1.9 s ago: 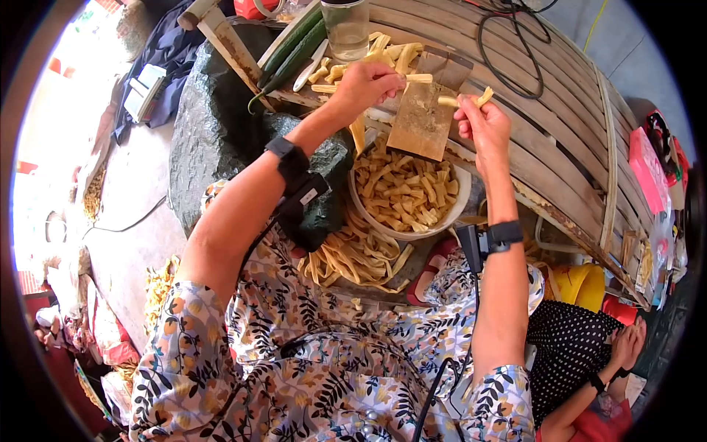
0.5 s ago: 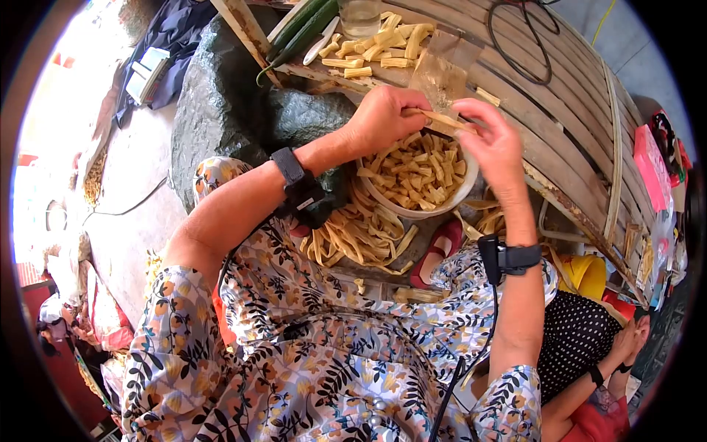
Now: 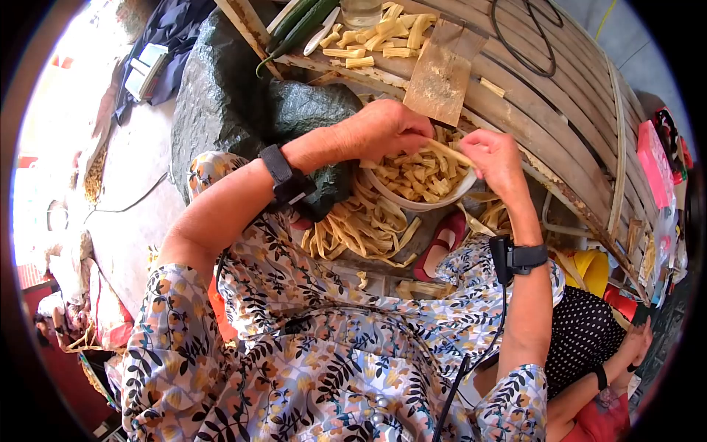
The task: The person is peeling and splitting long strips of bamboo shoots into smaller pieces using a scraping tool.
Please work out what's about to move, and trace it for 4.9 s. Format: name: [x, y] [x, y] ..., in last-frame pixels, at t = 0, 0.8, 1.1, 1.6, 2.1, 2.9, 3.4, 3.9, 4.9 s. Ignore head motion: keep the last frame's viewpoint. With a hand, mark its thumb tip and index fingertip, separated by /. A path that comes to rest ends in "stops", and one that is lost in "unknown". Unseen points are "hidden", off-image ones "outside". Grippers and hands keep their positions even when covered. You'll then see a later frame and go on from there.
long pale yellow strip: [444, 150] [454, 138] [443, 141] [439, 131] [445, 116] [444, 116] [444, 114] [442, 123] [444, 62]
left hand: [420, 144]/[423, 136] [449, 142]/[449, 161] [448, 134]/[455, 159] [438, 111]/[437, 117] [440, 101]/[442, 117] [429, 111]/[428, 134] [429, 110]/[426, 130] [428, 120]/[422, 137] [429, 58]/[425, 68]
right hand: [461, 145]/[458, 150] [449, 143]/[434, 128] [432, 145]/[430, 123] [438, 131]/[434, 135] [477, 108]/[471, 111] [467, 114]/[458, 107] [457, 115]/[455, 104] [464, 120]/[454, 116] [482, 65]/[478, 65]

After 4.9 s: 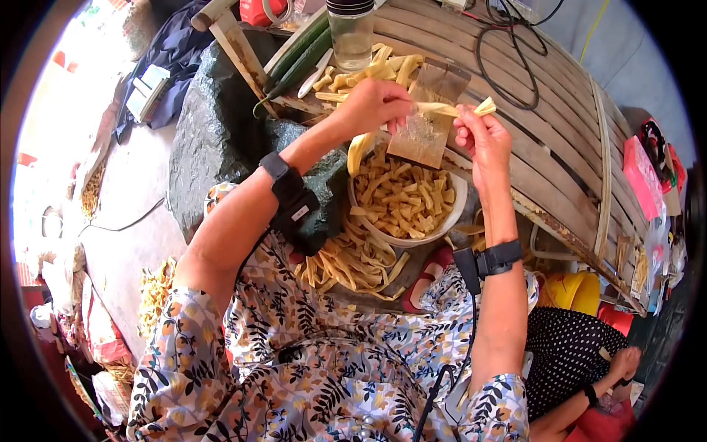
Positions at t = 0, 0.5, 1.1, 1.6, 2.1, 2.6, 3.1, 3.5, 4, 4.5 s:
long pale yellow strip: [426, 108] [430, 85] [419, 130] [425, 153] [420, 199] [430, 183] [433, 167] [423, 164] [437, 166] [428, 168]
left hand: [412, 105]/[409, 115] [420, 84]/[413, 91] [414, 136]/[415, 130] [409, 160]/[414, 155] [408, 189]/[409, 179] [422, 182]/[434, 215] [423, 154]/[422, 161] [423, 161]/[415, 158] [421, 172]/[422, 188] [413, 164]/[410, 182]
right hand: [462, 110]/[459, 109] [463, 91]/[460, 92] [440, 158]/[447, 136] [475, 155]/[472, 141] [410, 195]/[405, 211] [412, 190]/[409, 172] [421, 167]/[421, 169] [425, 175]/[424, 169] [467, 154]/[462, 145] [445, 165]/[439, 159]

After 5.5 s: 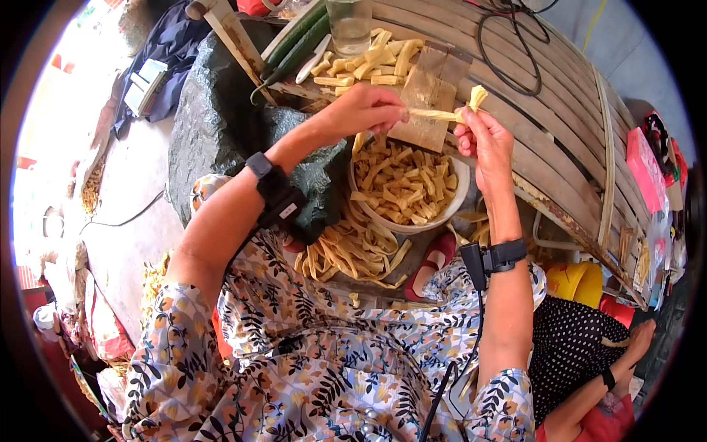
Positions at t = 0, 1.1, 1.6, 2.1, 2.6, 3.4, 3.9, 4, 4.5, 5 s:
long pale yellow strip: [425, 114] [424, 128] [430, 150] [445, 158] [447, 162] [425, 170] [406, 172] [415, 166] [415, 168] [431, 133]
left hand: [403, 114]/[404, 124] [417, 138]/[416, 131] [418, 144]/[423, 165] [433, 161]/[435, 150] [422, 159]/[421, 160] [418, 128]/[414, 143] [397, 132]/[394, 139] [402, 134]/[402, 145] [415, 168]/[432, 174] [421, 121]/[426, 123]
right hand: [468, 109]/[458, 116] [440, 138]/[443, 131] [461, 150]/[451, 138] [453, 142]/[452, 149] [477, 166]/[472, 163] [410, 214]/[394, 181] [405, 219]/[394, 193] [408, 207]/[393, 178] [407, 179]/[406, 156] [428, 130]/[432, 132]

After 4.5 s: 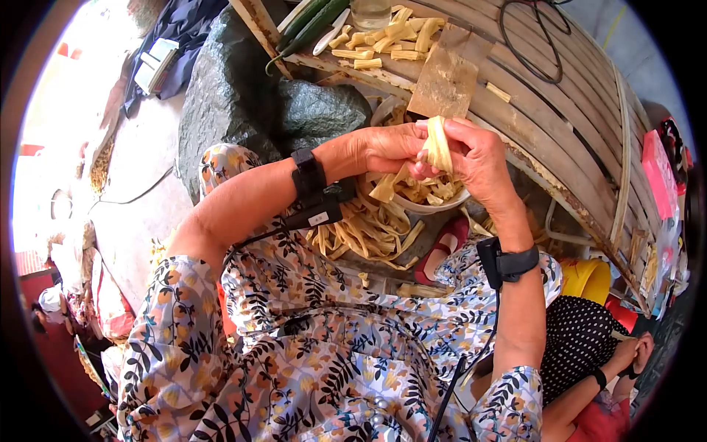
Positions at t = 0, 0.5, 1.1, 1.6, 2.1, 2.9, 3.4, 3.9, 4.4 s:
long pale yellow strip: [437, 144] [455, 109] [442, 124] [455, 113] [451, 125] [443, 101] [455, 98] [424, 129] [421, 128]
left hand: [438, 143]/[454, 152] [445, 95]/[450, 98] [443, 110]/[440, 114] [436, 112]/[441, 130] [438, 125]/[437, 144] [426, 97]/[424, 113] [458, 106]/[455, 92] [462, 100]/[472, 105] [463, 100]/[468, 104]
right hand: [429, 154]/[429, 131] [452, 105]/[455, 108] [456, 116]/[455, 108] [477, 108]/[467, 108] [462, 111]/[456, 112] [493, 92]/[476, 102] [469, 86]/[469, 86] [490, 87]/[486, 90] [483, 87]/[481, 88]

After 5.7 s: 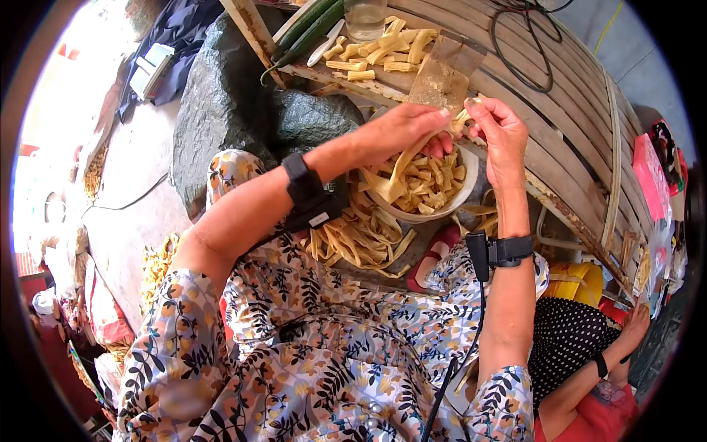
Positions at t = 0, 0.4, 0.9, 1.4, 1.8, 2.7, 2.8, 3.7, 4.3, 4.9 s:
long pale yellow strip: [409, 157] [451, 117] [436, 110] [436, 68] [438, 61] [403, 111] [429, 111] [428, 167] [435, 149] [441, 138]
left hand: [450, 120]/[453, 137] [441, 118]/[443, 122] [428, 117]/[433, 126] [422, 67]/[422, 78] [424, 60]/[421, 70] [422, 94]/[430, 108] [430, 114]/[436, 120] [424, 147]/[416, 143] [441, 156]/[450, 168] [444, 150]/[421, 144]
right hand: [471, 104]/[470, 103] [474, 102]/[469, 98] [478, 107]/[476, 104] [483, 80]/[481, 78] [480, 72]/[479, 71] [461, 135]/[463, 136] [466, 127]/[462, 129] [428, 182]/[425, 183] [424, 155]/[424, 138] [434, 144]/[437, 143]

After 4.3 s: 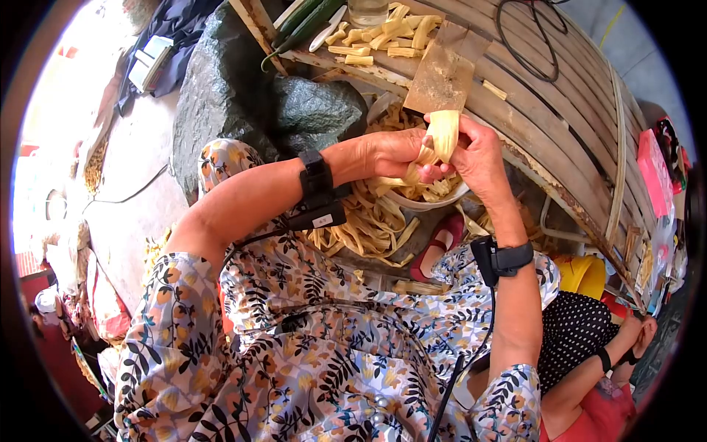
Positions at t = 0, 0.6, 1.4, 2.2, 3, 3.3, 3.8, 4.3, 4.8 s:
long pale yellow strip: [442, 135] [447, 124] [448, 124] [446, 111] [453, 46] [456, 45] [412, 73] [456, 117] [456, 144]
left hand: [448, 142]/[456, 154] [451, 136]/[427, 129] [434, 123]/[435, 142] [435, 105]/[425, 126] [443, 43]/[438, 51] [447, 43]/[441, 51] [434, 56]/[436, 66] [446, 124]/[447, 121] [447, 149]/[449, 138]
right hand: [431, 141]/[430, 123] [440, 130]/[444, 129] [471, 119]/[467, 110] [473, 109]/[464, 107] [486, 52]/[484, 58] [489, 52]/[485, 58] [489, 83]/[481, 97] [473, 119]/[471, 115] [464, 135]/[459, 141]

